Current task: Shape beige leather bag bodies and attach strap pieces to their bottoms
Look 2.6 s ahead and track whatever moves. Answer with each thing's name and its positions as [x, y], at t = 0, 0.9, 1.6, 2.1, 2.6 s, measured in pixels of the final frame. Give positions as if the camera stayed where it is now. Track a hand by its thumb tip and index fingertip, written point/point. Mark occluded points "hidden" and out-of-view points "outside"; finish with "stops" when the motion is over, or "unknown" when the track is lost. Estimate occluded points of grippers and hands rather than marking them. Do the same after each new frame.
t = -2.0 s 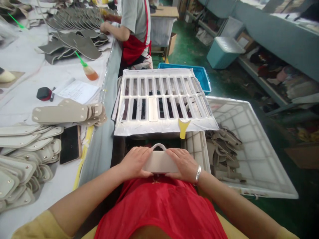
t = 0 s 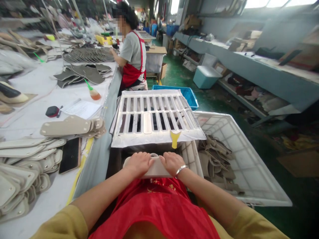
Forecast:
beige leather bag with studded bottom: [156, 167] [150, 167] [149, 166] [146, 166] [149, 168]
left hand: [154, 158]/[149, 159] [139, 152]/[138, 151] [116, 145]/[120, 144] [124, 155]/[125, 152] [125, 168]/[128, 157]
right hand: [161, 155]/[166, 159] [144, 153]/[149, 157] [124, 155]/[130, 157] [136, 163]/[138, 154] [126, 174]/[127, 159]

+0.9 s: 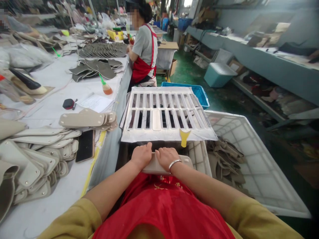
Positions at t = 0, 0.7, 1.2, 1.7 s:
left hand: [151, 149]/[150, 148] [129, 140]/[133, 140] [137, 151]/[138, 148] [138, 164]/[140, 153]
right hand: [157, 151]/[160, 155] [137, 151]/[142, 153] [148, 160]/[150, 150] [139, 170]/[140, 155]

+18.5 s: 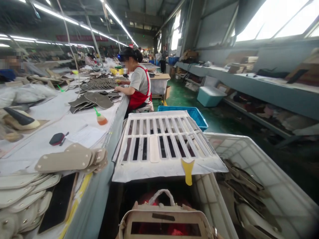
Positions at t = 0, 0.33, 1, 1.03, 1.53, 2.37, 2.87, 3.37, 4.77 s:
open-bottomed beige leather bag body: [164, 224] [164, 224] [164, 224] [164, 224] [164, 224] [164, 224] [164, 224] [165, 229] [155, 219]
fabric bag lining with white oblong base: [155, 149] [155, 149] [155, 149] [155, 149] [153, 148] [149, 170] [164, 199] [172, 231] outside

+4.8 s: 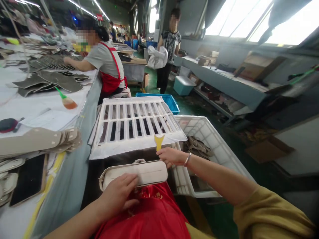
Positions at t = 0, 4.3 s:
left hand: [136, 201]/[140, 180] [103, 180]/[102, 187]
right hand: [157, 159]/[153, 157] [166, 168]/[166, 175]

